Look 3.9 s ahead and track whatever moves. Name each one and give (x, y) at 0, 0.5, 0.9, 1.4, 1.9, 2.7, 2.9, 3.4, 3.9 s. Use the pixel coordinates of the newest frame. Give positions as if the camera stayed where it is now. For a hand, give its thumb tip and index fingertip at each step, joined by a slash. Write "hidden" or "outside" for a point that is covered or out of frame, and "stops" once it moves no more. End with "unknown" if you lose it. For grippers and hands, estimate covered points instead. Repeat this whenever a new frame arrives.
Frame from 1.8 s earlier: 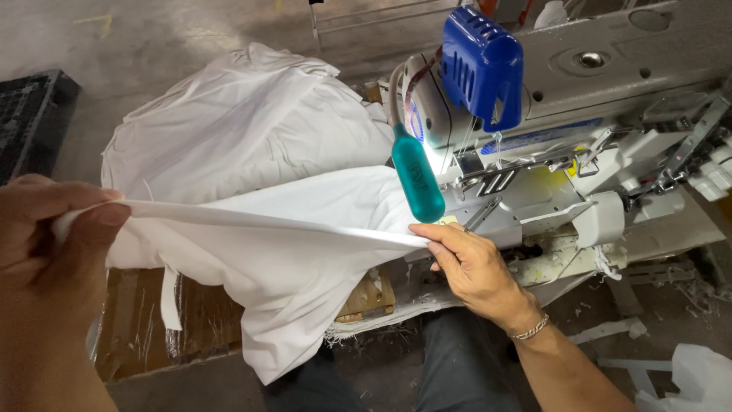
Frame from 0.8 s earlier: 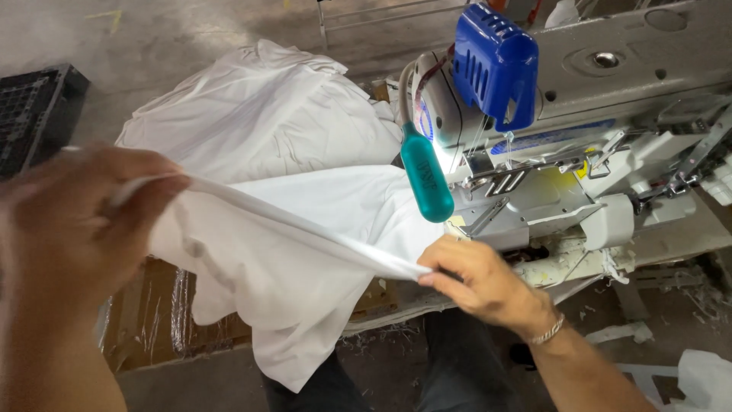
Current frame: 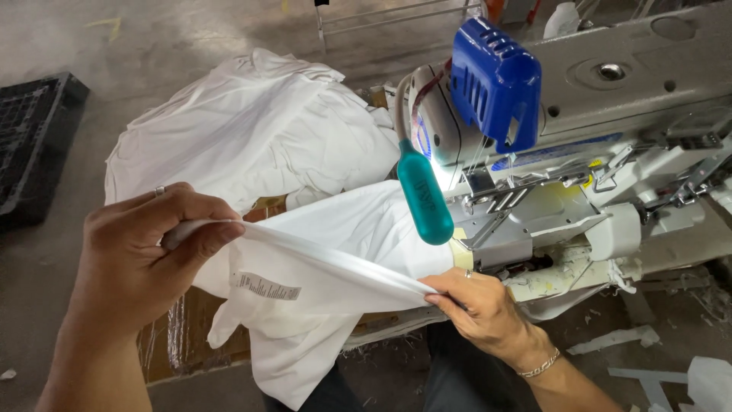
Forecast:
white T-shirt: (320, 275) (334, 276) (350, 290) (349, 293) (347, 277) (345, 271) (335, 276) stops
left hand: (239, 226)/(231, 227) (293, 244)/(283, 245) (359, 275)/(340, 271) (414, 296)/(394, 287) (432, 322)/(416, 297) (421, 299)/(418, 242) (419, 294)/(414, 236) (416, 289)/(408, 232) (421, 288)/(417, 234)
right hand: (430, 296)/(420, 285) (437, 311)/(429, 304) (433, 311)/(426, 303) (439, 310)/(434, 300) (445, 299)/(437, 294) (449, 261)/(447, 255) (449, 251)/(446, 255) (449, 248)/(445, 252) (453, 249)/(448, 244)

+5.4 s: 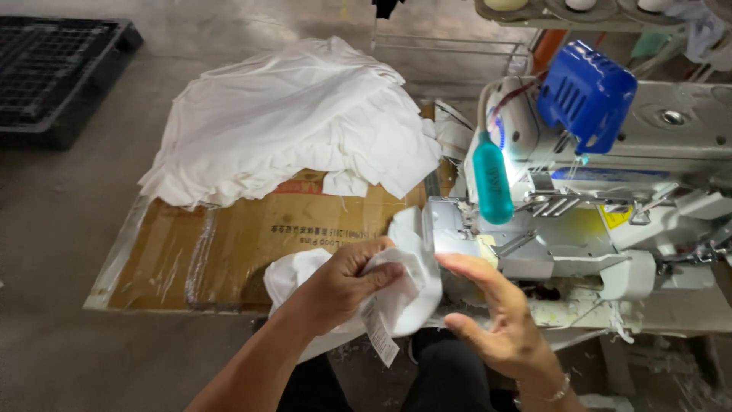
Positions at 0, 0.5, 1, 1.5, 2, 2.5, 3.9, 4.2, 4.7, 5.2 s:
white T-shirt: (372, 292) (271, 334) outside outside outside stops
white T-shirt: (292, 120) (292, 120) (292, 120) (292, 120) (292, 120) (292, 120) (339, 174) (352, 174) (124, 365) (280, 249)
left hand: (401, 268)/(404, 279) (235, 221)/(255, 219) unknown
right hand: (446, 319)/(448, 264) (326, 399)/(320, 385) outside outside (283, 403)/(273, 392) (378, 362)/(369, 347) (317, 291)/(309, 284) (325, 304)/(311, 294) outside (374, 325)/(376, 319)

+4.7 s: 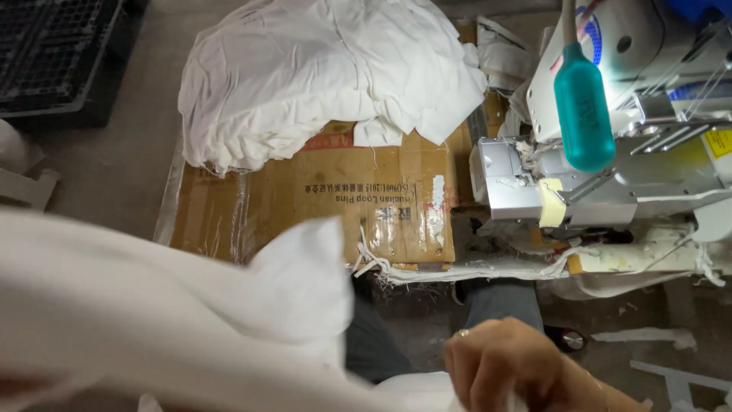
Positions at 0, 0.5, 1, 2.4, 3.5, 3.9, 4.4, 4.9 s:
white T-shirt: (194, 320) (326, 200) (310, 210) (314, 203) (318, 222) (377, 223) (387, 214) (380, 210)
left hand: (254, 74)/(260, 90) (243, 118)/(272, 108) (434, 319)/(418, 299) (382, 269)/(391, 269) (436, 198)/(428, 200) (505, 142)/(491, 145) (515, 140)/(520, 135) (503, 133)/(496, 126)
right hand: outside (435, 272)/(435, 265) (426, 295)/(433, 272) (443, 274)/(429, 269) (493, 251)/(488, 252) (570, 222)/(558, 206) (580, 208)/(579, 198) (581, 201)/(574, 199)

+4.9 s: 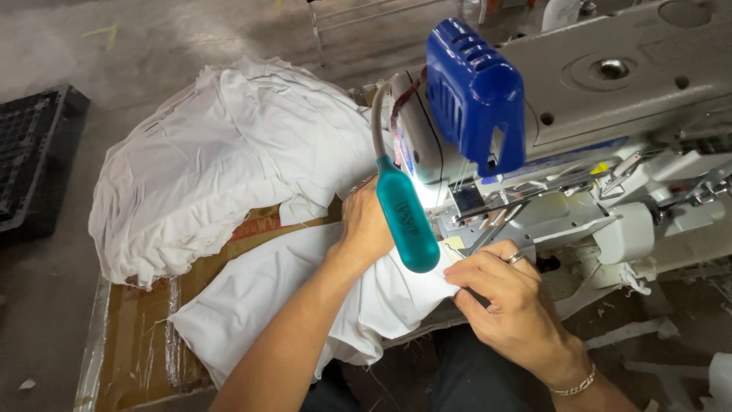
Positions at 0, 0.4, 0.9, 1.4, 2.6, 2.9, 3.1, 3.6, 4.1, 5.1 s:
white T-shirt: (307, 298) (304, 305) (306, 298) (290, 306) (298, 320) (301, 320) (302, 318) (293, 326) (293, 325) (300, 325)
left hand: (400, 207)/(392, 202) (391, 215)/(381, 197) (240, 275)/(247, 240) (421, 272)/(424, 281) (372, 269)/(380, 252) (367, 256)/(364, 247) (370, 249)/(361, 246) (383, 310)/(371, 292) (385, 306)/(379, 290) (394, 300)/(382, 271)
right hand: (459, 281)/(450, 283) (448, 267)/(448, 271) (426, 308)/(443, 295) (430, 330)/(432, 308) (428, 256)/(415, 253) (418, 263)/(418, 263) (419, 264)/(423, 268) (422, 323)/(428, 326) stops

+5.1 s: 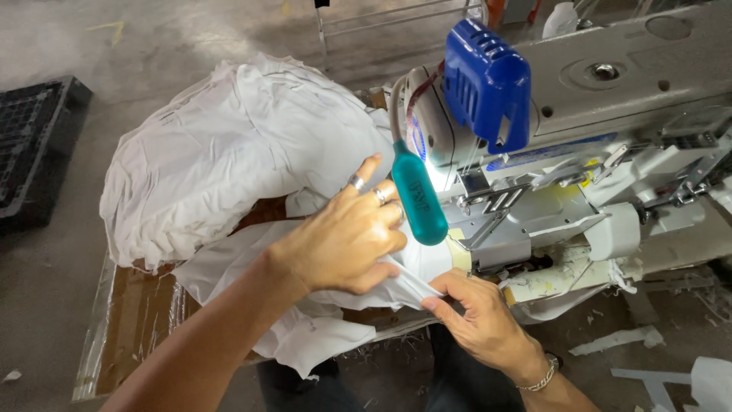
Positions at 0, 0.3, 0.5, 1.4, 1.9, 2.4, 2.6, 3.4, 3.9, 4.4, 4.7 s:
white T-shirt: (309, 298) (298, 293) (288, 282) (303, 272) (291, 271) (285, 273) (285, 272) (279, 284) (271, 296) (272, 304) (312, 304)
left hand: (400, 274)/(389, 248) (412, 286)/(390, 268) (421, 292)/(389, 284) (403, 266)/(415, 249) (393, 253)/(410, 234) (397, 267)/(408, 244) (399, 267)/(409, 243) (390, 238)/(401, 225) (346, 260)/(350, 259) (339, 274)/(357, 275) (244, 248)/(234, 231)
right hand: (426, 298)/(430, 302) (427, 299)/(428, 301) (430, 302)/(428, 294) (446, 272)/(445, 265) (439, 254)/(439, 251) (439, 260)/(433, 256) (438, 257)/(434, 252) (445, 260)/(446, 254) (466, 302)/(463, 297) (382, 322)/(382, 319) (420, 311)/(428, 293)

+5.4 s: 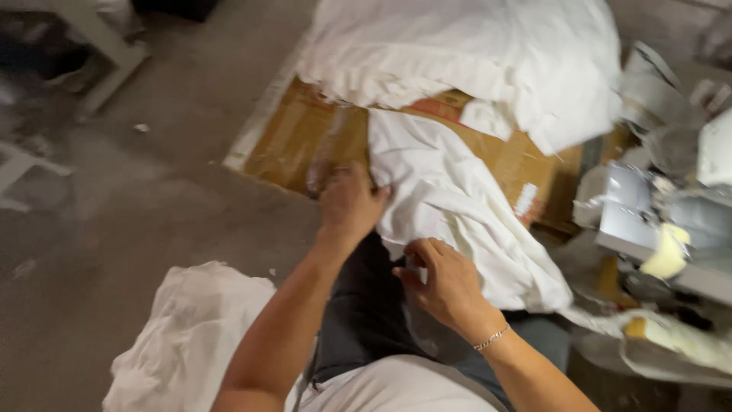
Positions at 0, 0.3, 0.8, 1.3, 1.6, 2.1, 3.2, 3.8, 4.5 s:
white T-shirt: (457, 206) (459, 198) (454, 208) (434, 197) (426, 213) (434, 210) (443, 211) (442, 212) (503, 243)
left hand: (386, 188)/(367, 182) (399, 178)/(379, 166) (416, 199)/(403, 217) (507, 90)/(500, 55) (454, 203)/(456, 161) (503, 349)/(489, 319) (450, 272)/(451, 283) (461, 298)/(470, 281) (560, 245)/(547, 243)
right hand: (396, 272)/(409, 250) (379, 236)/(411, 211) (422, 254)/(420, 249) (535, 285)/(518, 265) (508, 297)/(511, 294) (487, 312)/(504, 296) (517, 297)/(518, 282) (495, 312)/(501, 292) (620, 317)/(606, 313)

